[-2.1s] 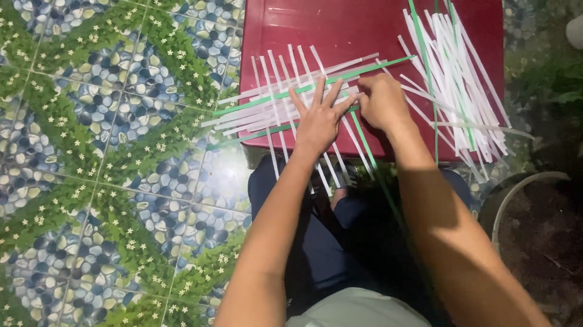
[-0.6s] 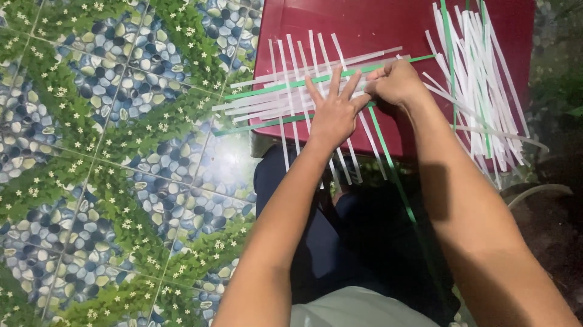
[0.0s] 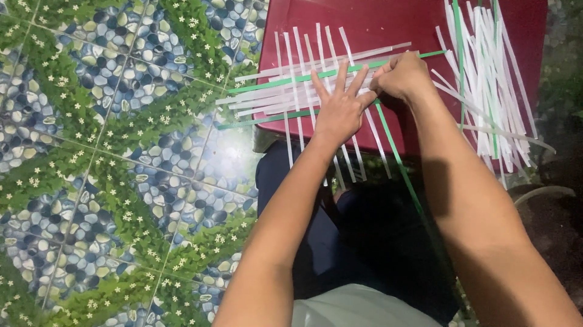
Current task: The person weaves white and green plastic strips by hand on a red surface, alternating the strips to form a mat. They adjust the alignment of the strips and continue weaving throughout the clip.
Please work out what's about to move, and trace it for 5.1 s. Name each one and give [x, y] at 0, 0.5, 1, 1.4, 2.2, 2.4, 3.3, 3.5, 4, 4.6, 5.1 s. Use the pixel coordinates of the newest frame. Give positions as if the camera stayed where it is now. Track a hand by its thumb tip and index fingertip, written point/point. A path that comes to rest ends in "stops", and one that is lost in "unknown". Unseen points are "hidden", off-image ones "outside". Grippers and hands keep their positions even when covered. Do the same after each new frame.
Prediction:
long green plastic strip: [402, 169] [410, 161] [412, 158] [411, 158] [413, 159] [412, 159] [412, 160] [411, 163] [410, 163] [408, 166] [401, 173]
left hand: [356, 106]/[375, 96] [359, 105]/[376, 94] [358, 105]/[372, 99] [359, 105]/[374, 96] [358, 108]/[379, 90] [359, 105]/[376, 92] [359, 104]/[374, 95] [355, 106]/[379, 92] [352, 104]/[376, 95] [345, 103]/[369, 77] [332, 105]/[357, 67]
right hand: [377, 88]/[374, 83] [375, 83]/[373, 80] [373, 84]/[373, 82] [375, 82]/[374, 81] [377, 81]/[374, 79] [376, 84]/[374, 79] [372, 87]/[375, 71] [372, 89]/[374, 71] [375, 84]/[376, 72] [376, 106]/[373, 77] [397, 142]/[398, 144]

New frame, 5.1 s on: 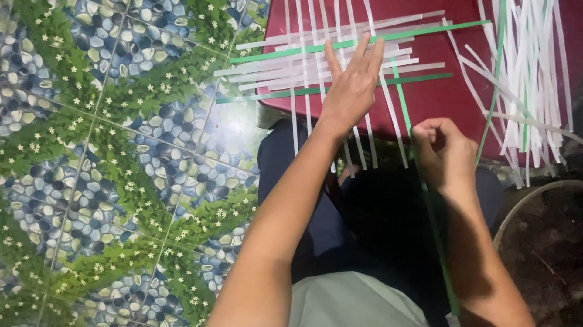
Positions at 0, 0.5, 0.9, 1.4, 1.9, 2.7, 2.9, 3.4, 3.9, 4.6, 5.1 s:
long green plastic strip: [417, 163] [388, 174] [389, 176] [414, 176] [407, 173] [405, 173] [406, 173] [406, 175] [407, 175] [435, 147] [435, 142]
left hand: [347, 82]/[379, 38] [348, 80]/[381, 39] [351, 80]/[380, 40] [349, 80]/[379, 40] [354, 78]/[386, 42] [363, 82]/[395, 57] [363, 84]/[396, 58] [362, 83]/[394, 57] [360, 85]/[395, 58] [367, 85]/[394, 58] [365, 86]/[394, 60]
right hand: [417, 129]/[418, 131] [404, 132]/[393, 143] [395, 141]/[384, 148] [405, 136]/[403, 139] [398, 135]/[395, 137] [429, 69]/[433, 69] [415, 56]/[418, 51] [417, 54]/[408, 51] [407, 47]/[409, 48] [405, 48]/[409, 47] [405, 43]/[407, 43]

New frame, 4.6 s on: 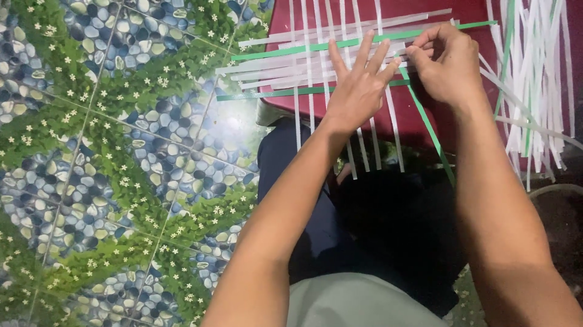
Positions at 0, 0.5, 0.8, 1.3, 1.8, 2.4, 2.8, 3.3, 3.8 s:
long green plastic strip: [439, 150] [440, 145] [443, 135] [442, 139] [445, 153] [440, 153] [437, 154] [430, 151] [429, 148]
left hand: [372, 85]/[401, 58] [370, 86]/[400, 60] [372, 82]/[401, 58] [372, 78]/[394, 55] [359, 75]/[384, 55] [378, 73]/[389, 40] [379, 72]/[388, 41] [379, 74]/[389, 40] [384, 75]/[391, 40]
right hand: [413, 48]/[417, 48] [414, 43]/[415, 43] [415, 43]/[415, 41] [410, 60]/[420, 44] [422, 130]/[433, 127] [436, 134]/[431, 126] [433, 134]/[429, 124] [423, 130]/[419, 122] [423, 130]/[419, 121]

